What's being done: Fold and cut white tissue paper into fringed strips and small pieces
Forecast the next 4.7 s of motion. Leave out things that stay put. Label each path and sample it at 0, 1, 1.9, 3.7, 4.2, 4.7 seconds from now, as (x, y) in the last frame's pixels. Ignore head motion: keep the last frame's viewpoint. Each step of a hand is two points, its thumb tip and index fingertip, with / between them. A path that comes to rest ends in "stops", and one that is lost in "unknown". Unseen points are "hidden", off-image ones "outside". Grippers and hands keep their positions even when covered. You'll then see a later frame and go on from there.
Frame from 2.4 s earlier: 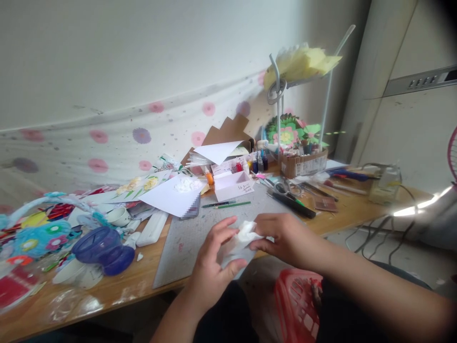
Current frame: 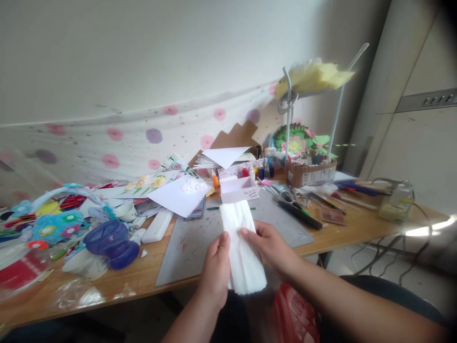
white tissue paper: (242, 247) (232, 238) (223, 203) (211, 215) stops
large silver scissors: (282, 196) (282, 196) (282, 196) hidden (277, 270) (275, 268)
left hand: (228, 232)/(238, 231) (231, 226)/(228, 223) (224, 200)/(225, 196) (210, 212)/(214, 214) (209, 211)/(214, 208) (206, 213)/(212, 209)
right hand: (241, 227)/(242, 237) (240, 234)/(246, 245) (287, 192)/(288, 191) unknown

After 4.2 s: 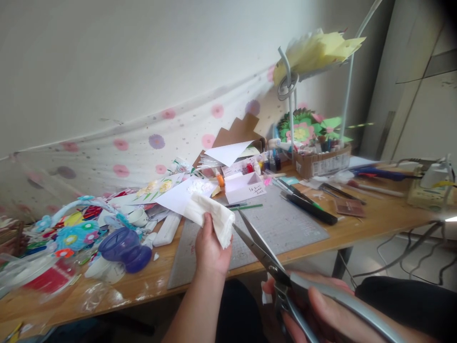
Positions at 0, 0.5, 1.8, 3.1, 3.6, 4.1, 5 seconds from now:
white tissue paper: (212, 216) (211, 217) (214, 215) (220, 220) (217, 216) (193, 214) (227, 250)
large silver scissors: (282, 276) (280, 274) hidden (272, 277) hidden hidden (265, 227)
left hand: (210, 213)/(214, 211) (206, 216)/(212, 211) (210, 210)/(219, 206) (217, 215)/(217, 213) (213, 211)/(220, 207) (197, 212)/(192, 204) (215, 247)/(219, 246)
right hand: (311, 297)/(271, 303) (302, 291)/(277, 303) unknown

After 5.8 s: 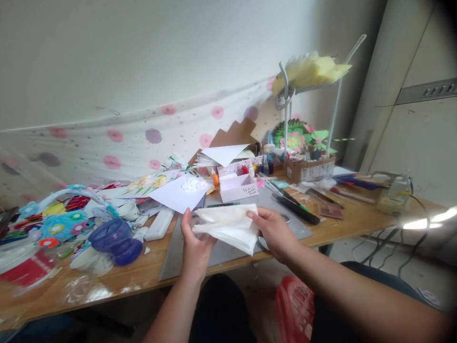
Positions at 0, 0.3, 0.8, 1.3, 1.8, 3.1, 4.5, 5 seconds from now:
white tissue paper: (227, 226) (232, 232) (211, 219) (206, 239) (207, 245) (234, 280) (237, 280) (241, 284)
right hand: (246, 213)/(242, 220) (250, 210)/(247, 211) (226, 202)/(225, 205) (223, 230)/(219, 225) (209, 239)/(214, 243) (239, 246)/(238, 251) (242, 251)/(241, 256) (243, 248)/(242, 253)

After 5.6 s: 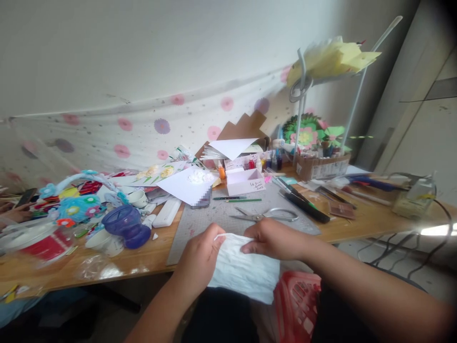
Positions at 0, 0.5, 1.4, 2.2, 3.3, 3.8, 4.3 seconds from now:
white tissue paper: (244, 267) (231, 267) (219, 239) (217, 238) (221, 230) stops
left hand: (223, 235)/(224, 244) (215, 240)/(209, 225) (205, 261)/(215, 251) (201, 236)/(197, 241) (227, 276)/(225, 236) (220, 252)/(224, 235) (212, 243)/(220, 239)
right hand: (243, 255)/(252, 253) (229, 244)/(242, 251) (237, 242)/(237, 247) (232, 225)/(236, 229) (222, 276)/(220, 237) (235, 271)/(234, 233) (223, 248)/(233, 235)

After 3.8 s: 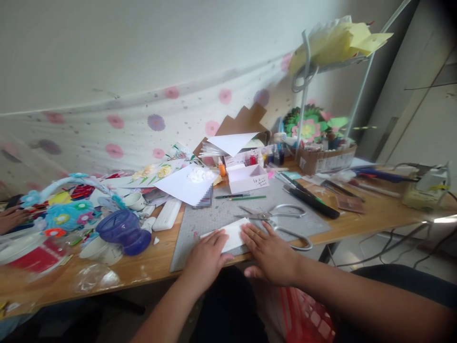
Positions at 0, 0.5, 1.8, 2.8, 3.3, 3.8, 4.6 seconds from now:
white tissue paper: (230, 235) (231, 232) (211, 228) (209, 220) (212, 220) (213, 218) (217, 219)
large silver scissors: (269, 216) (269, 216) (269, 216) (275, 277) (277, 277) (278, 277) (270, 283)
left hand: (227, 255)/(230, 237) (219, 247)/(226, 242) (209, 216)/(219, 225) (208, 216)/(212, 218) (212, 216)/(214, 219) (214, 215)/(216, 219) (212, 214)/(216, 211)
right hand: (245, 275)/(241, 234) (231, 252)/(240, 236) (281, 227)/(275, 210) (342, 311)/(273, 296) unknown

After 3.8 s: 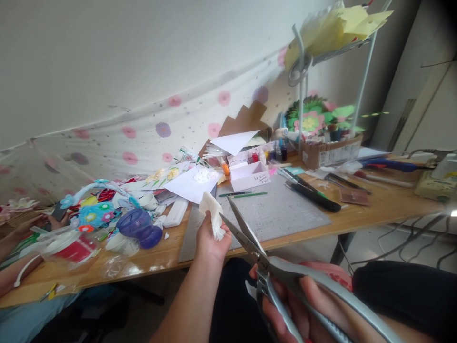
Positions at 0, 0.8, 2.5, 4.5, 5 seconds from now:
white tissue paper: (212, 214) (214, 214) (219, 221) (224, 221) (219, 221)
large silver scissors: (264, 264) (259, 270) hidden hidden (254, 263)
left hand: (213, 211)/(214, 215) (209, 210)/(213, 207) (208, 217)/(214, 210) (214, 213)/(220, 208) (213, 209)/(217, 211)
right hand: (307, 283)/(267, 281) (292, 323)/(254, 287) unknown

